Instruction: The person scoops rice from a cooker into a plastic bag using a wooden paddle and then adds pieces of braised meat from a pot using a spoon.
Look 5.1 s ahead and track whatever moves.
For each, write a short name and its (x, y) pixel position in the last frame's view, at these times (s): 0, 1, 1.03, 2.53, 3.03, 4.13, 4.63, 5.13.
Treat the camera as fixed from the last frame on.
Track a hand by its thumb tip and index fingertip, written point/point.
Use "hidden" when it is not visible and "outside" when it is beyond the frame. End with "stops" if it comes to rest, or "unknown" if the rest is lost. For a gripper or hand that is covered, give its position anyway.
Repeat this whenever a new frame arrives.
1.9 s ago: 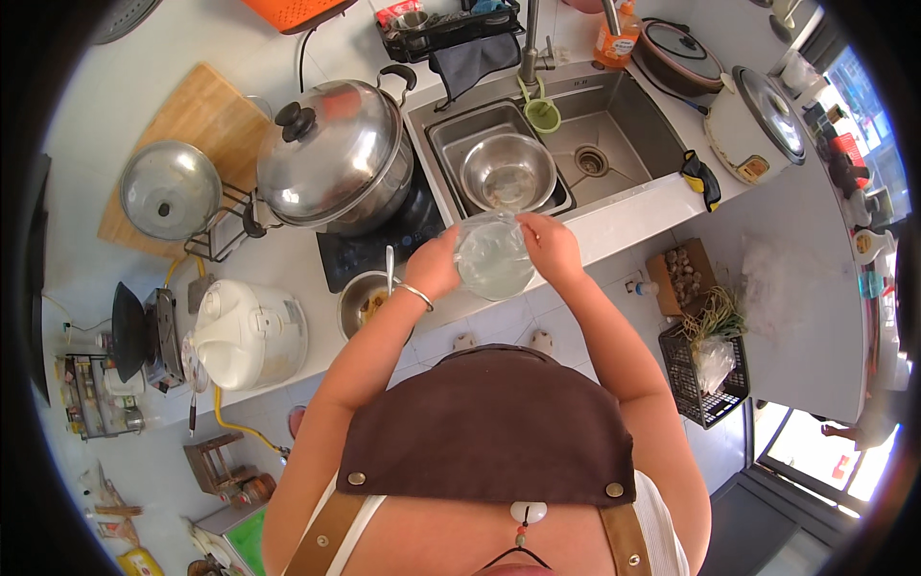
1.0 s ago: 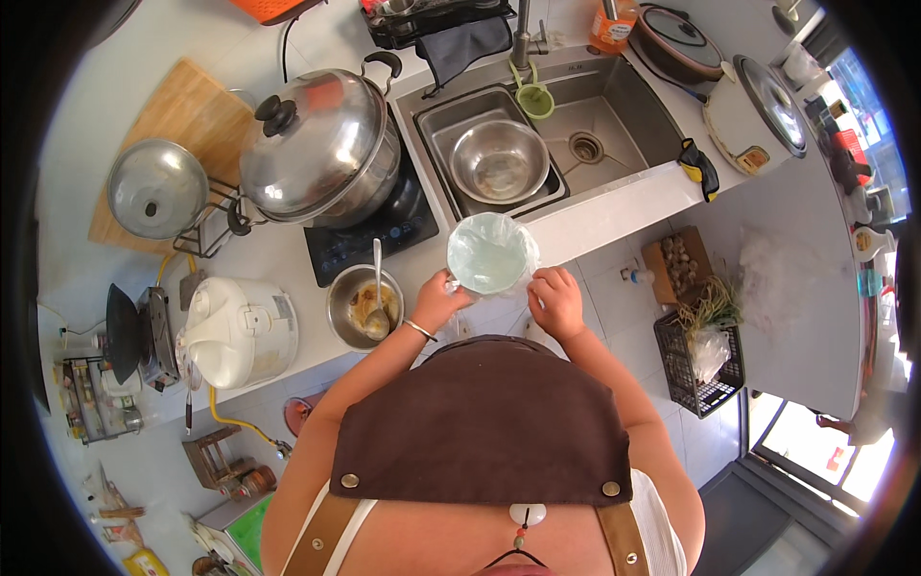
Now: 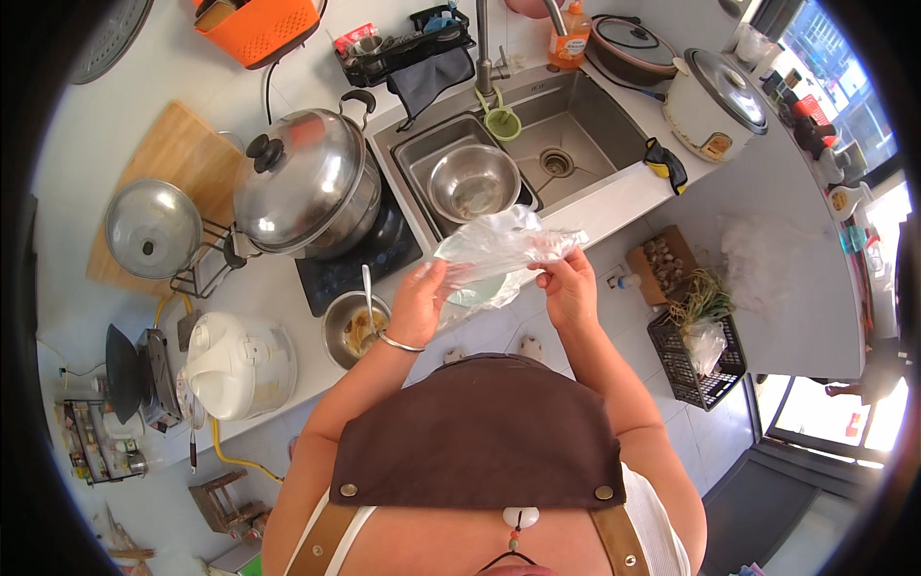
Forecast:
clear plastic bag: (501, 245) (473, 278) (476, 275) (513, 328) (530, 250) (497, 266) (508, 262) (515, 258)
left hand: (435, 258)/(461, 258) (415, 241)/(426, 237) (418, 239)/(425, 232) (506, 270)/(499, 261) (438, 226)/(438, 187) (441, 249)/(451, 233) (446, 239)/(448, 226) (475, 234)/(471, 212)
right hand: (547, 252)/(548, 247) (502, 276)/(500, 281) (502, 274)/(500, 280) (523, 278)/(522, 241) (628, 253)/(634, 214) (559, 277)/(547, 252) (568, 278)/(567, 262) (582, 249)/(579, 252)

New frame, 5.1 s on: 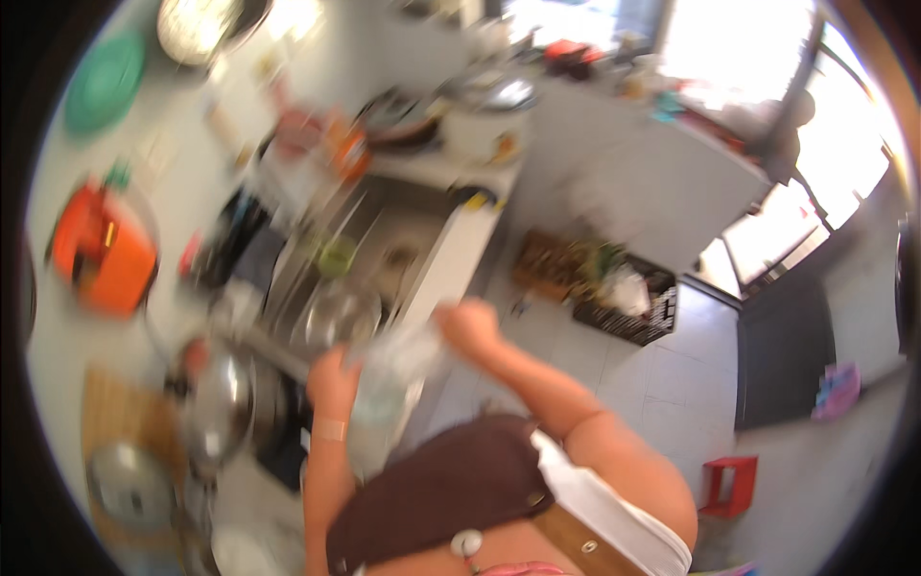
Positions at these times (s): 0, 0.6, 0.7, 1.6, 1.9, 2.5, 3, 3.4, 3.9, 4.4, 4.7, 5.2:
clear plastic bag: (396, 363) (399, 364) (393, 373) (390, 353) (378, 347) (369, 401) (372, 392) (381, 387) (379, 383) (380, 382) (380, 380) (375, 372)
left hand: (356, 365)/(343, 352) (364, 377)/(351, 372) (365, 381)/(351, 377) (340, 379)/(329, 356) (356, 394)/(344, 379) (330, 404)/(334, 402) (352, 394)/(349, 405) (347, 401)/(332, 403) (381, 403)/(377, 389) (389, 399)/(381, 386) (394, 392)/(390, 377) (393, 391)/(391, 380)
right hand: (439, 320)/(439, 323) (442, 337)/(441, 330) (446, 328)/(440, 322) (441, 329)/(431, 307) (430, 344)/(422, 329) (386, 371)/(383, 373) (392, 396)/(374, 389) (390, 403)/(378, 399) (395, 389)/(382, 391) (400, 390)/(384, 370) (392, 388)/(378, 369) (388, 381)/(375, 365)

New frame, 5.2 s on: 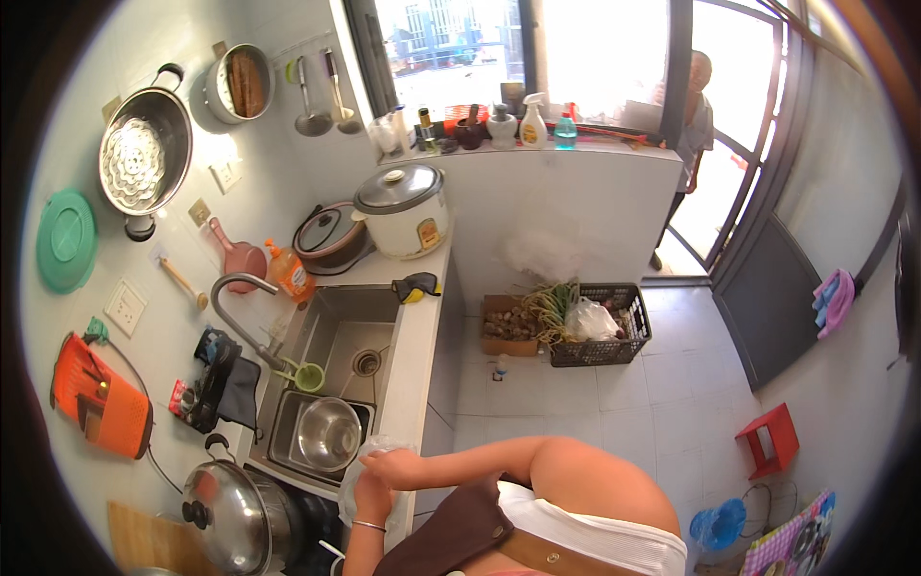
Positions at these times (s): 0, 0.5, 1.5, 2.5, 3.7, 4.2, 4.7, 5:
clear plastic bag: (370, 468) (369, 466) (380, 483) stops
left hand: (392, 480)/(388, 471) (387, 493)/(381, 488) (366, 485)/(342, 470) (386, 524)/(386, 523) (371, 510)/(387, 514) (423, 564)/(427, 562) outside outside
right hand: (383, 473)/(368, 462) (387, 466)/(371, 451) (390, 444)/(393, 447) (424, 461)/(417, 461) (454, 413)/(450, 417) (435, 411)/(433, 415) (433, 425)/(429, 420) (419, 413)/(414, 410)

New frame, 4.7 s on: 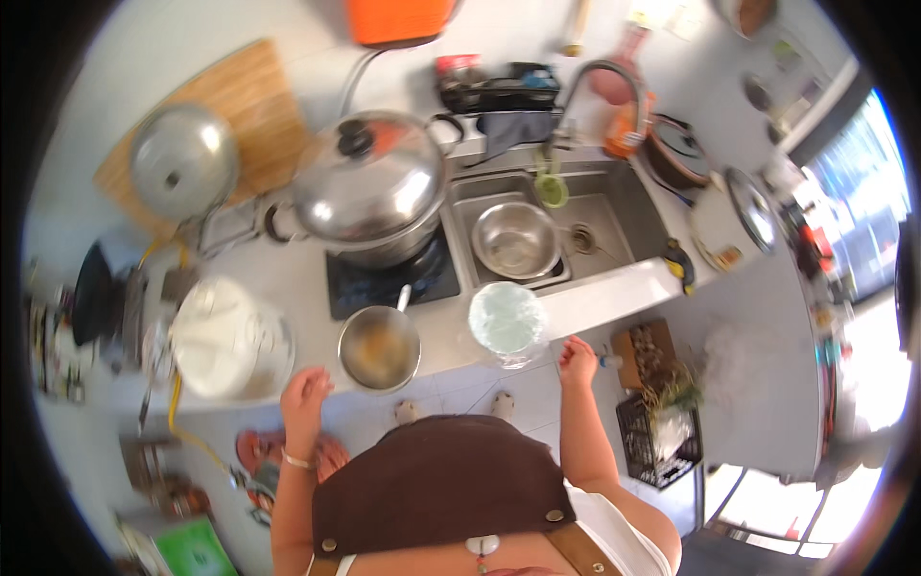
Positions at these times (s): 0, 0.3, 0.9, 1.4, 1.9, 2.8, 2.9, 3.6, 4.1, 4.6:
pale green bowl: (505, 318) (505, 318) (509, 322) (580, 308) (558, 319) (340, 348) (334, 352) stops
clear plastic bag: (507, 324) (507, 324) (507, 328) (573, 313) (551, 325) (341, 354) stops
small steel bowl with sauce and spoon: (380, 348) (380, 348) (380, 348) (409, 344) (477, 331) stops
left hand: (325, 380)/(325, 372) (340, 363)/(342, 359) (351, 383)/(346, 387) (380, 376)/(377, 386) (450, 349)/(446, 356) (299, 422)/(304, 424) (275, 407)/(277, 408) (212, 364)/(204, 356) (201, 423)/(198, 422) (222, 407)/(213, 400)
right hand: (573, 344)/(575, 337) (594, 334)/(594, 327) (537, 325)/(532, 321) (604, 324)/(597, 313) (590, 332)/(580, 323) (372, 335)/(383, 327) (349, 330)/(363, 324) (488, 388)/(442, 347) outside unknown

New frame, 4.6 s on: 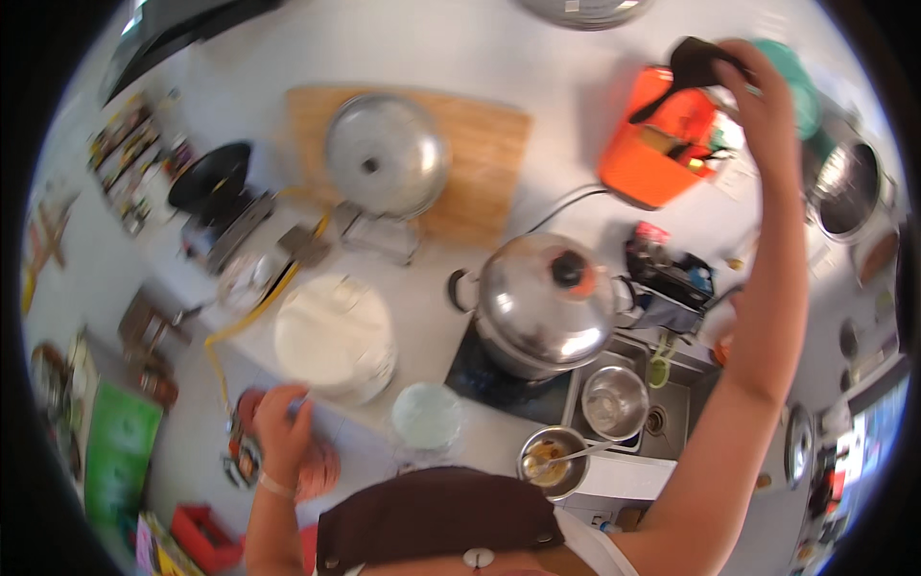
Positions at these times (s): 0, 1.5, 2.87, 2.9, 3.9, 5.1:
pale green bowl: (426, 416) (426, 416) (426, 416) (426, 416) (435, 416) (272, 393)
clear plastic bag: (426, 420) (426, 420) (426, 420) (426, 420) (431, 418) (273, 396)
dark wooden rice paddle: (688, 69) (223, 425) (283, 409) (283, 408) (433, 310) (359, 276)
white rice cooker lid: (331, 333) (340, 313) (408, 213) stops
left hand: (311, 404)/(306, 392) (246, 438)/(257, 439) (302, 429)/(315, 432) (304, 427)/(317, 431) (406, 430)/(400, 421) (259, 414)/(267, 396)
right hand: (720, 69)/(718, 54) (341, 302)/(334, 287) (433, 159)/(426, 171) (440, 158)/(433, 171) (455, 368)/(446, 369) (389, 280)/(388, 279)

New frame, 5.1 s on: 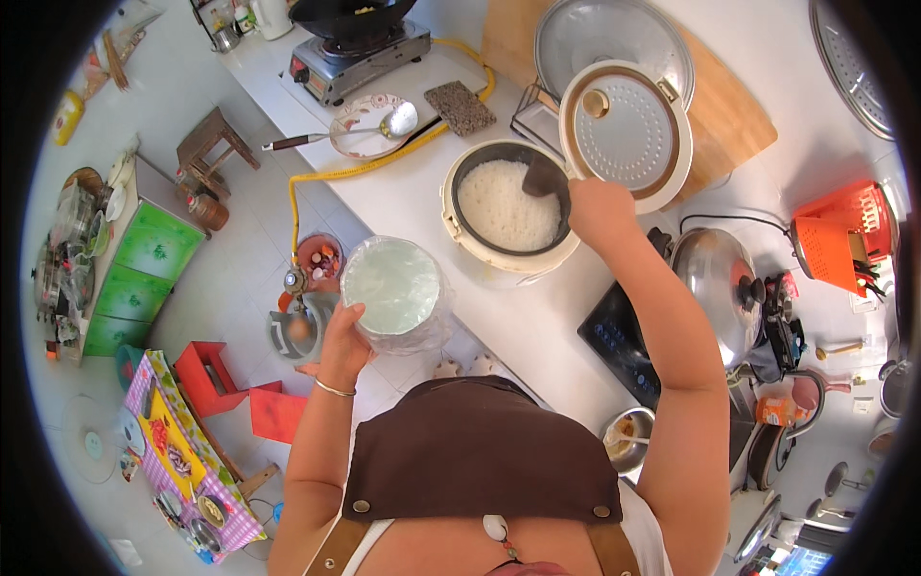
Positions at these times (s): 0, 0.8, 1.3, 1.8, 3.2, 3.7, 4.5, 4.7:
pale green bowl: (391, 287) (399, 239) (398, 231) (396, 231) (429, 212) (385, 228) (397, 233) (398, 230)
clear plastic bag: (396, 294) (404, 246) (400, 238) (398, 238) (431, 222) (391, 235) (403, 239) (404, 237)
dark wooden rice paddle: (548, 181) (520, 189) (517, 207) (522, 205) (479, 200) (539, 193) (513, 221) (521, 213)
left hand: (361, 307)/(370, 280) (361, 250)/(374, 239) (360, 233)/(376, 228) (357, 236)/(371, 227) (385, 214)/(410, 210) (346, 237)/(363, 225) (360, 239)/(374, 231) (359, 238)/(373, 229)
right hand: (584, 204)/(581, 201) (550, 208)/(543, 206) (532, 219)/(524, 210) (541, 222)/(534, 208) (540, 248)/(519, 218) (571, 204)/(570, 203) (535, 226)/(531, 220) (546, 223)/(542, 216)

